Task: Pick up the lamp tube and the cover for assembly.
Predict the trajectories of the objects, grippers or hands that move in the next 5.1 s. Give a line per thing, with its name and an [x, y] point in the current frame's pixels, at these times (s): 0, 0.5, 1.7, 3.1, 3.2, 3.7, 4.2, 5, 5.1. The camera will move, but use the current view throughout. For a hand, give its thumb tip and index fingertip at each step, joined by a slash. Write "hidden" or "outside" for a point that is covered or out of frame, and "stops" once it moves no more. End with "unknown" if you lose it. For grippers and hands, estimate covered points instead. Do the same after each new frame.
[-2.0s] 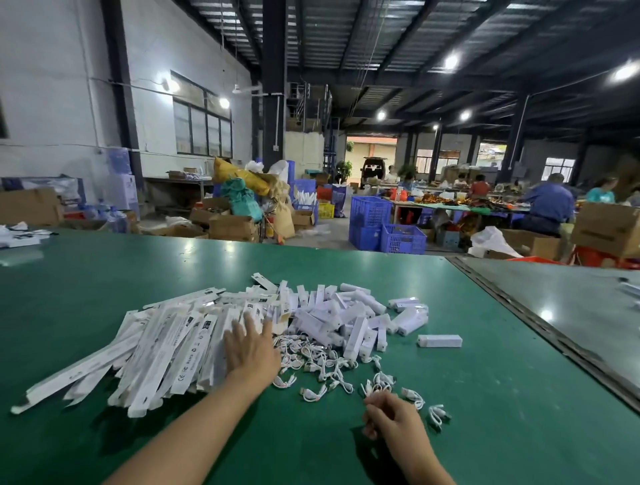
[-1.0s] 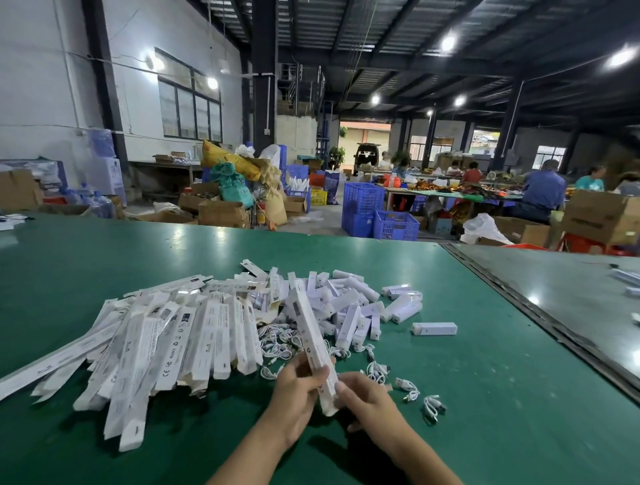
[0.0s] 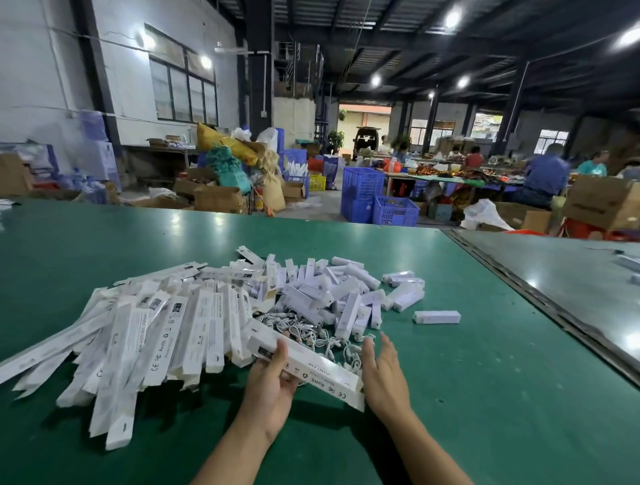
long white printed carton: [304, 364] [297, 347] [308, 330] [317, 324] [316, 324] [319, 327] [327, 328] [290, 343] [283, 344]
left hand: [284, 345]/[292, 344] [276, 337]/[279, 335] [332, 366]/[285, 317] [324, 365]/[328, 335] [325, 365]/[328, 335] [327, 367]/[336, 338] [346, 375]/[349, 358] [308, 349]/[309, 356] [299, 346]/[299, 350]
right hand: [365, 340]/[381, 333] [356, 335]/[335, 342] [351, 365]/[353, 366] [334, 378]/[340, 359] [336, 375]/[337, 363] [340, 375]/[338, 372] [336, 377]/[351, 353] [341, 334]/[338, 349] [341, 323]/[341, 321]

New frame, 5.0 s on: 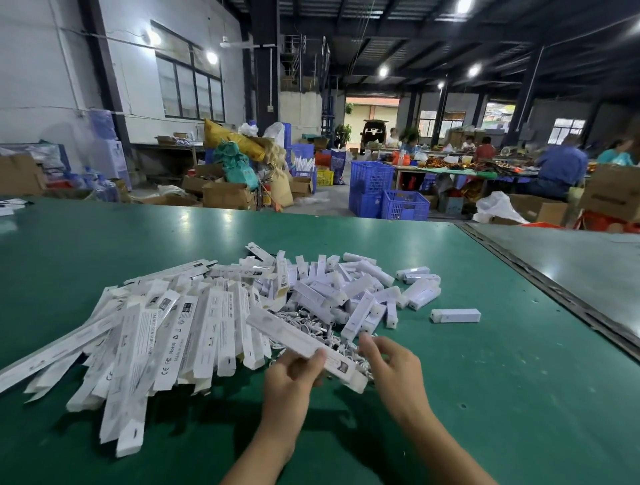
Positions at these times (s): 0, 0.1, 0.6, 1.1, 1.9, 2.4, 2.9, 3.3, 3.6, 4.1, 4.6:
long white printed carton: [305, 347] [297, 348] [279, 343] [264, 340] [304, 345] [305, 341] [290, 347] [287, 348] [288, 348] [290, 347] [306, 348]
short white lamp tube: [358, 316] [358, 316] [367, 307] [353, 361] [354, 386] hidden hidden hidden hidden hidden hidden
coiled white cable: hidden hidden hidden hidden hidden hidden [375, 378] [379, 391] [382, 400] [372, 383] [358, 388]
left hand: [323, 353]/[324, 359] [313, 349]/[313, 352] [293, 344]/[292, 341] [284, 339]/[280, 336] [320, 349]/[319, 349] [324, 351]/[328, 351] [302, 347]/[305, 352] [297, 346]/[300, 350] [298, 346]/[303, 353] [303, 348]/[305, 352] [326, 358]/[325, 356]
right hand: [357, 336]/[354, 351] [356, 323]/[355, 321] [357, 320]/[357, 316] [367, 395]/[360, 374] [354, 398]/[362, 363] [366, 423]/[363, 353] [368, 383]/[369, 379] [375, 404]/[376, 378] [373, 405]/[361, 385] [368, 394]/[373, 385] [353, 389]/[352, 389]

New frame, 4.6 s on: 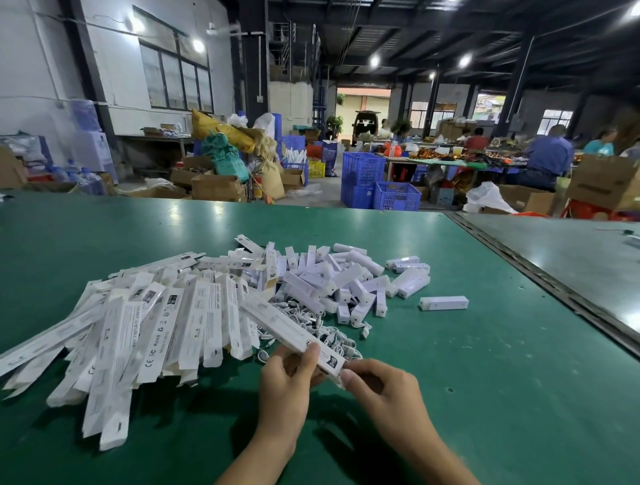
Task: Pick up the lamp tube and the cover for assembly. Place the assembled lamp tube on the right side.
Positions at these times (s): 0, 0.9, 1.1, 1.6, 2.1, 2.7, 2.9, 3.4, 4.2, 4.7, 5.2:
long white printed carton: [294, 337] [299, 340] [299, 339] [305, 339] [341, 340] [318, 334] [320, 335] [325, 338] [336, 334] [375, 344] [449, 346]
left hand: [314, 346]/[313, 345] [311, 343]/[320, 345] [312, 344]/[319, 348] [327, 353]/[331, 355] [347, 366]/[350, 338] [337, 360]/[331, 336] [337, 359]/[333, 336] [336, 363]/[337, 342] [355, 373]/[353, 348] [357, 384]/[363, 337] [247, 359]/[236, 325]
right hand: [341, 377]/[340, 376] [341, 388]/[347, 369] [341, 386]/[344, 360] [344, 387]/[346, 365] [352, 377]/[369, 390] [353, 389]/[337, 357] [342, 381]/[336, 362] [352, 370]/[351, 365] [352, 377]/[358, 367] [363, 357]/[381, 342] [425, 350]/[452, 338]

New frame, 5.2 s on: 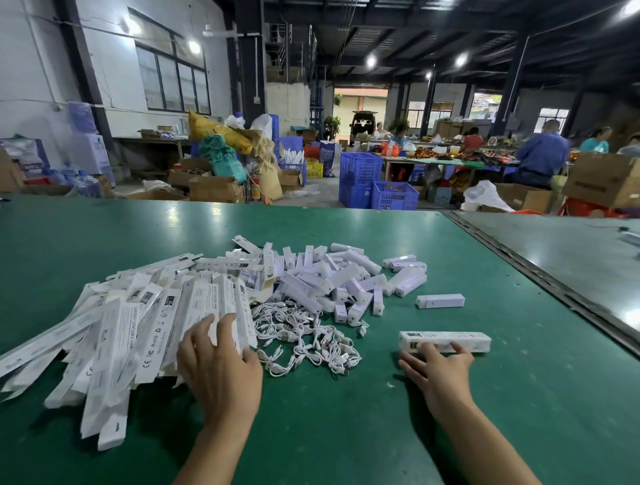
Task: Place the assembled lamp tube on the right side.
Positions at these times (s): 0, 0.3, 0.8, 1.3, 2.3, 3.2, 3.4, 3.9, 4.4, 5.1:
long white printed carton: [228, 305] [228, 305] [233, 310] [326, 308] [312, 340] [330, 338] [323, 334] [319, 332] [319, 335] [314, 331]
left hand: [245, 358]/[233, 324] [230, 365]/[221, 323] [235, 348]/[235, 323] [306, 354]/[304, 319] [304, 340]/[302, 332] [366, 397]/[358, 344] [357, 389]/[341, 328] [357, 381]/[343, 341] [334, 363]/[331, 334] [326, 354]/[329, 333]
right hand: [422, 348]/[449, 335] [413, 350]/[422, 339] [400, 353]/[401, 346] [359, 352]/[348, 348] [338, 390]/[342, 364] [358, 352]/[355, 356] [367, 368]/[348, 357] [349, 368]/[352, 373] [357, 398]/[337, 369] [346, 369]/[347, 366]

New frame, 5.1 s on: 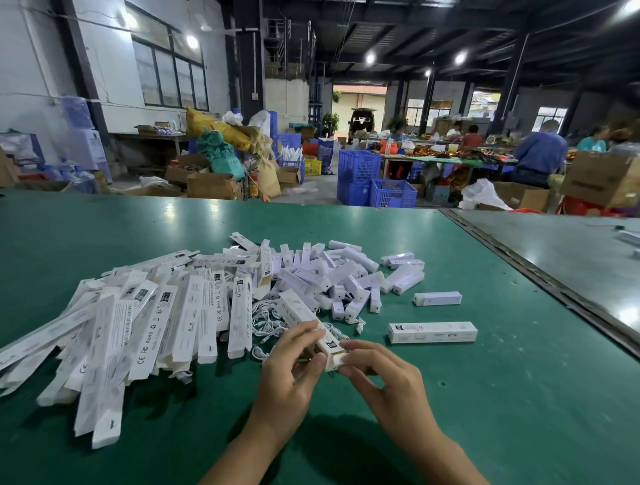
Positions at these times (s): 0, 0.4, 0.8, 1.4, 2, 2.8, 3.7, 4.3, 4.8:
long white printed carton: [311, 328] [310, 326] [320, 326] [324, 326] [325, 337] [299, 331] [261, 323] stops
short white lamp tube: hidden hidden hidden hidden hidden hidden [323, 276] [352, 338] [351, 340]
left hand: [324, 351]/[327, 330] [332, 352]/[334, 338] [346, 370]/[341, 348] [342, 361]/[344, 348] [332, 368]/[324, 339] [313, 346]/[314, 335] [277, 321]/[279, 321] [278, 321]/[280, 324] [282, 323]/[284, 324]
right hand: [343, 366]/[344, 363] [346, 366]/[345, 366] [343, 372]/[349, 350] [336, 371]/[343, 367] [348, 364]/[356, 326] [352, 351]/[346, 358] [327, 280]/[327, 269] [376, 342]/[376, 330] [369, 345]/[371, 334]

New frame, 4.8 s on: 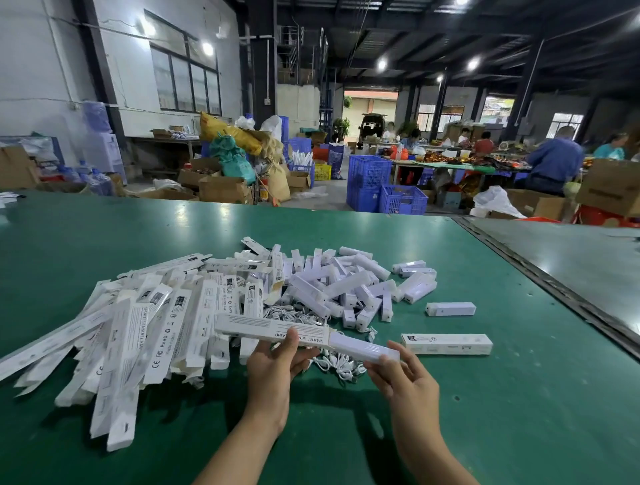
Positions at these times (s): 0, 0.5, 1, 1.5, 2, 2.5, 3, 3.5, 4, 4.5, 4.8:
long white printed carton: [273, 331] [270, 327] [266, 326] [262, 326] [279, 328] [302, 336] [295, 336] [280, 336] stops
short white lamp tube: [364, 350] [358, 350] [353, 350] [349, 353] [344, 357] [358, 358] hidden hidden hidden hidden hidden
coiled white cable: hidden hidden hidden hidden hidden hidden hidden [363, 352] [371, 364] [372, 386] [369, 395]
left hand: [295, 331]/[296, 332] [290, 330]/[294, 337] [283, 329]/[285, 339] [278, 330]/[279, 335] [300, 337]/[300, 344] [326, 348]/[325, 342] [319, 342]/[319, 341] [296, 336]/[295, 350] stops
right hand: [382, 356]/[384, 345] [372, 361]/[378, 345] [369, 368]/[375, 343] [364, 382]/[366, 358] [354, 382]/[355, 359] [355, 376]/[361, 346] [368, 355]/[366, 336] [368, 338]/[363, 328] [373, 370]/[374, 360] [359, 392]/[369, 388] [362, 404]/[360, 379]

